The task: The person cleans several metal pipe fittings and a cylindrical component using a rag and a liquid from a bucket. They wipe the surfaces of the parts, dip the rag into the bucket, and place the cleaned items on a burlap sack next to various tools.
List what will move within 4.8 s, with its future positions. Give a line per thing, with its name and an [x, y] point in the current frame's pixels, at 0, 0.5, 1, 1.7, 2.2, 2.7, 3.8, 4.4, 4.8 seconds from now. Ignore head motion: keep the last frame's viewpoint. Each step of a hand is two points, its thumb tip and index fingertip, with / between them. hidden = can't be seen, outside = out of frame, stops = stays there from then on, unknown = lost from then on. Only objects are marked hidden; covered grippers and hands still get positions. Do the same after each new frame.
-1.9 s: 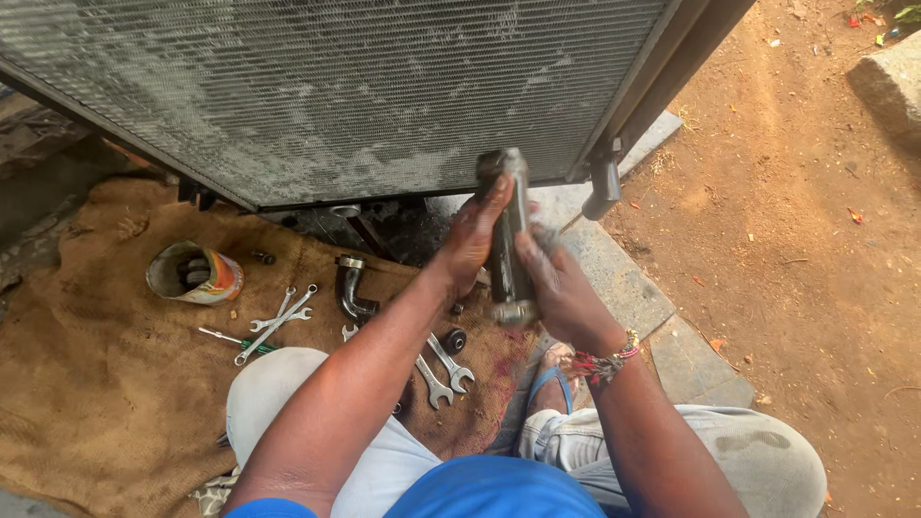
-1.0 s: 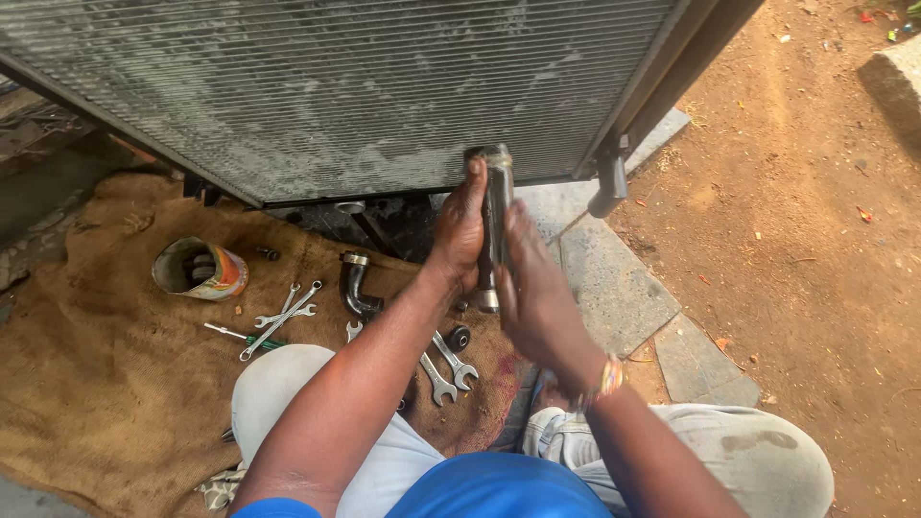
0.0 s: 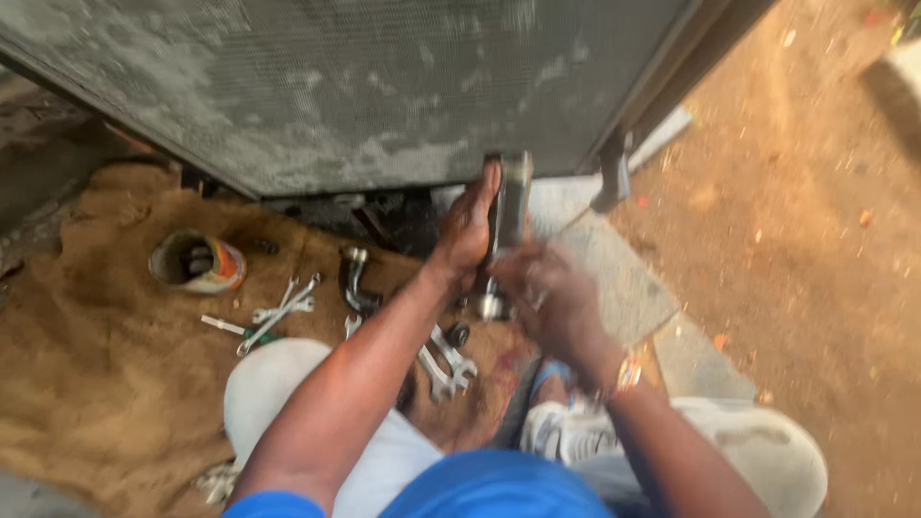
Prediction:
black straight hose with metal clamps: [504, 235] [480, 212] [477, 201] [481, 202] [487, 199] [470, 208] [459, 207] [462, 211] [468, 208]
small dark gray rag: [530, 281] [530, 271] [527, 275] [544, 270] [520, 290] [552, 268] [523, 231] [529, 253] [546, 265]
left hand: [479, 167]/[509, 174] [447, 156]/[458, 150] [433, 154]/[433, 162] [428, 156]/[443, 148] [433, 156]/[471, 151] [417, 148]/[420, 149] [418, 150]/[386, 169] [403, 153]/[412, 155] [387, 153]/[453, 149]
right hand: [506, 273]/[497, 259] [522, 255]/[516, 248] [498, 279]/[509, 267] [526, 269]/[530, 261] [521, 276]/[511, 267] [548, 265]/[545, 251] [501, 245]/[510, 229] [536, 248]/[540, 242] [530, 265]/[537, 254]

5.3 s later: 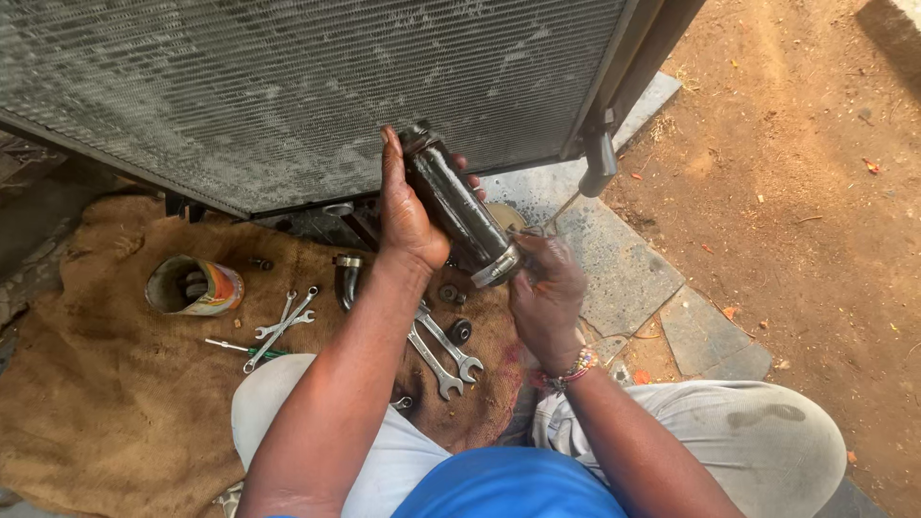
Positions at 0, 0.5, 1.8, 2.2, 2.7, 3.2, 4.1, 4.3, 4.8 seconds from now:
black straight hose with metal clamps: [458, 206] [451, 204] [456, 204] [459, 204] [486, 222] [498, 239] [485, 281] [476, 262] [508, 247]
small dark gray rag: [530, 250] [531, 252] [524, 243] [537, 247] [527, 252] [536, 206] [537, 216] [556, 199] [524, 219]
left hand: [378, 133]/[439, 143] [362, 135]/[433, 135] [386, 146]/[415, 143] [380, 146]/[426, 152] [424, 140]/[495, 165] [462, 160]/[500, 183] [552, 275]/[549, 240] [561, 299]/[533, 243] [559, 293]/[529, 212]
right hand: [512, 259]/[515, 240] [534, 259]/[528, 240] [497, 273]/[520, 226] [545, 243]/[538, 226] [525, 245]/[527, 223] [533, 212]/[528, 201] [543, 231]/[531, 219] [549, 201]/[546, 195] [549, 225]/[532, 199]

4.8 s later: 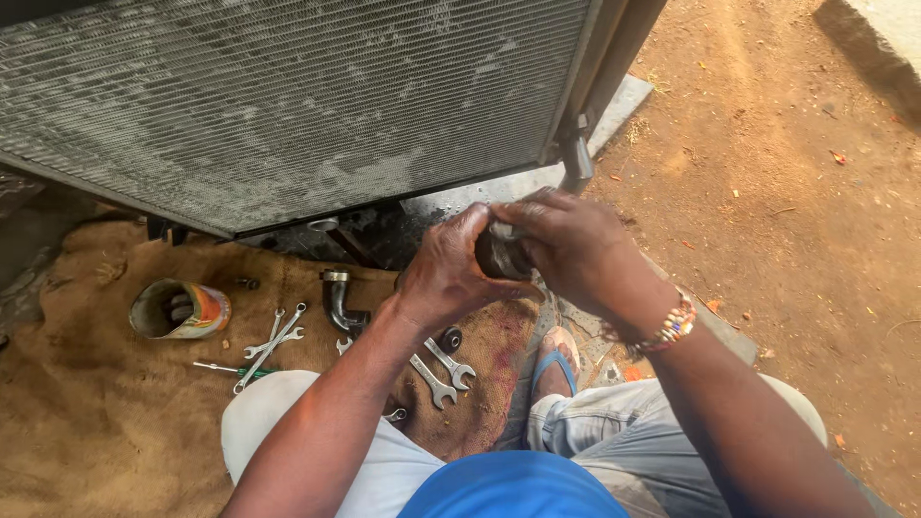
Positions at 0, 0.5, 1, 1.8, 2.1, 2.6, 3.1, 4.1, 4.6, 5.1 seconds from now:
black straight hose with metal clamps: [492, 259] [487, 268] [501, 263] [471, 267] [503, 270] [511, 310] [472, 299] [492, 294] [461, 295] [452, 273]
small dark gray rag: [507, 232] [560, 245] [554, 235] [533, 278] [572, 242] [546, 299] [540, 331] [522, 288] [508, 284] hidden
left hand: [544, 302]/[511, 225] [549, 295]/[514, 232] [550, 297]/[506, 230] [518, 281]/[515, 244] [546, 308]/[514, 242] [540, 363]/[544, 292] [530, 351]/[541, 310] [521, 340]/[521, 284] [513, 330]/[514, 267] [502, 310]/[527, 279]
right hand: [531, 237]/[513, 212] [556, 246]/[548, 250] [560, 250]/[561, 224] [533, 299]/[516, 296] [585, 278]/[572, 244] [562, 321]/[560, 316] [547, 335]/[542, 341] [552, 318]/[534, 303] [522, 305]/[511, 291] [517, 319]/[514, 321]

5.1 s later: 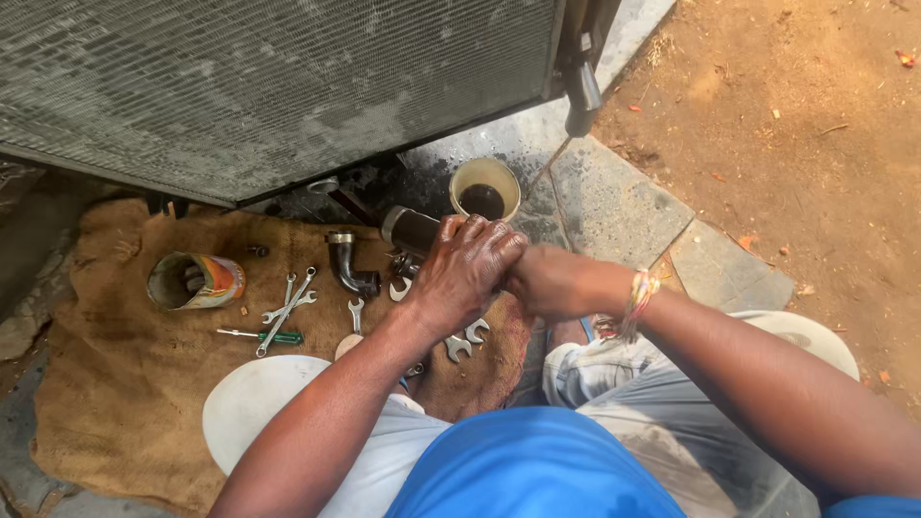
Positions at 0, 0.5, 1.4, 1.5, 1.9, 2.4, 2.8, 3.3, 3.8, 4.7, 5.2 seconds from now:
black straight hose with metal clamps: [439, 239] [431, 210] [453, 246] [455, 234] [434, 222] [393, 273] [408, 304] [418, 312] stops
small dark gray rag: hidden hidden [531, 223] [514, 226] [491, 219] [492, 211] [510, 202] [504, 203] [485, 248] [487, 247] [485, 241]
left hand: [498, 273]/[521, 239] [496, 244]/[514, 214] [406, 172]/[433, 173] [393, 171]/[418, 169] [419, 203]/[432, 202] [408, 257]/[376, 263] [414, 291]/[389, 293] [417, 301]/[400, 308] [402, 298]/[373, 306] [435, 271]/[432, 274] [476, 251]/[472, 236]
right hand: [513, 282]/[510, 284] [499, 273]/[484, 271] [558, 202]/[538, 199] [524, 227]/[507, 222] [498, 230]/[475, 224] [497, 207]/[490, 205] [516, 199]/[513, 195] [508, 196]/[505, 193] [484, 248]/[488, 253] [491, 240]/[483, 243] [488, 246]/[482, 235]

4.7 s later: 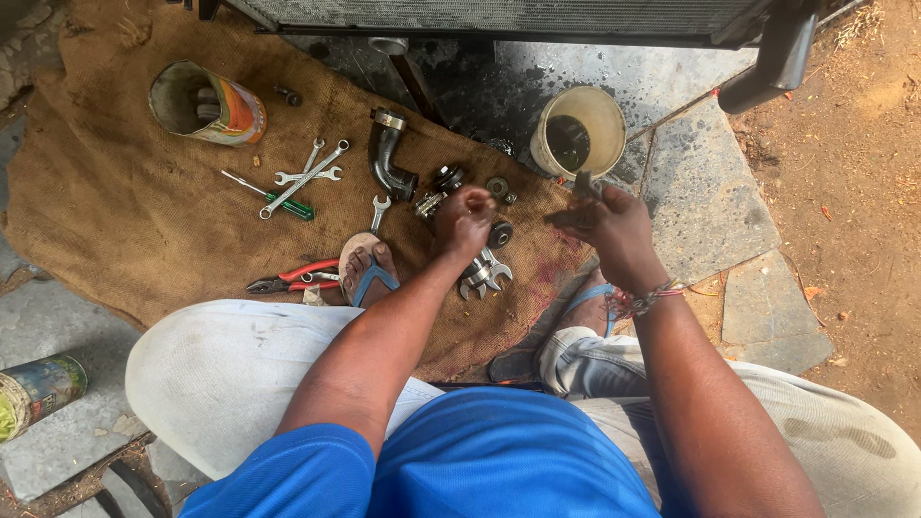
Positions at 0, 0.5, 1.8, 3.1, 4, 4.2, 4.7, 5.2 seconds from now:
small dark gray rag: [578, 204] [579, 195] [561, 206] [557, 201] [555, 210] [551, 209] [550, 217] [552, 219]
orange and white tin can: [207, 105] [207, 105] [207, 105] [207, 105] [233, 96] [248, 134] [252, 144] [233, 143]
stack of rubber bushings and washers: hidden hidden hidden [316, 182] [347, 197] stops
bunch of bolts and small fittings: hidden hidden hidden [200, 108] [225, 96] [242, 109] [283, 139] [295, 134]
left hand: [495, 198]/[490, 199] [559, 201]/[561, 180] [191, 103]/[181, 105] [332, 199]/[294, 174] [272, 125]/[192, 70] [272, 171]/[231, 112] [278, 180]/[256, 110] [259, 184]/[245, 111]
right hand: [587, 199]/[574, 197] [581, 205]/[575, 185] [559, 222]/[559, 215] [554, 211]/[551, 204] [553, 220]/[550, 219] [549, 222]/[546, 220] [551, 232]/[544, 226] [548, 232]/[541, 232]

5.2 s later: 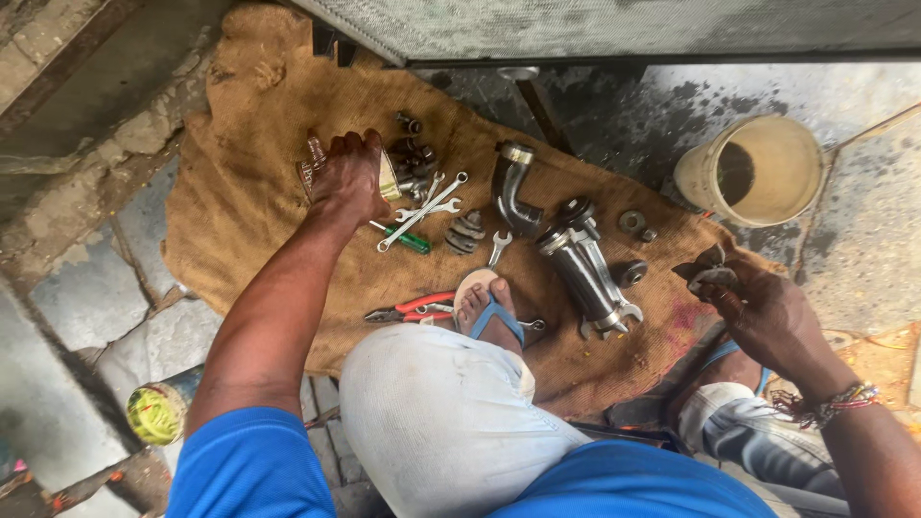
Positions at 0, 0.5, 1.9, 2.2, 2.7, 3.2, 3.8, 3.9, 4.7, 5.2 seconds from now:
orange and white tin can: [351, 173] [321, 185] [320, 210] [310, 212] [304, 237] [310, 252] stops
bunch of bolts and small fittings: [413, 164] [396, 166] [396, 166] [396, 166] [396, 166] [396, 166] [398, 159] [399, 161] [394, 164] [411, 171]
left hand: [377, 216]/[365, 142] [366, 229]/[336, 152] [352, 249]/[334, 170] [351, 246]/[322, 169] [354, 253]/[272, 209] [386, 219]/[368, 196] [403, 178]/[418, 157] [393, 184]/[404, 160] [413, 148]/[395, 138] [393, 165]/[395, 144]
right hand: [703, 289]/[691, 286] [708, 294]/[695, 285] [715, 287]/[703, 280] [715, 289]/[701, 282] [710, 287]/[703, 276] [712, 290]/[705, 278] [714, 293]/[707, 276] [716, 294]/[709, 277] [713, 298]/[704, 287] [705, 297]/[705, 288]

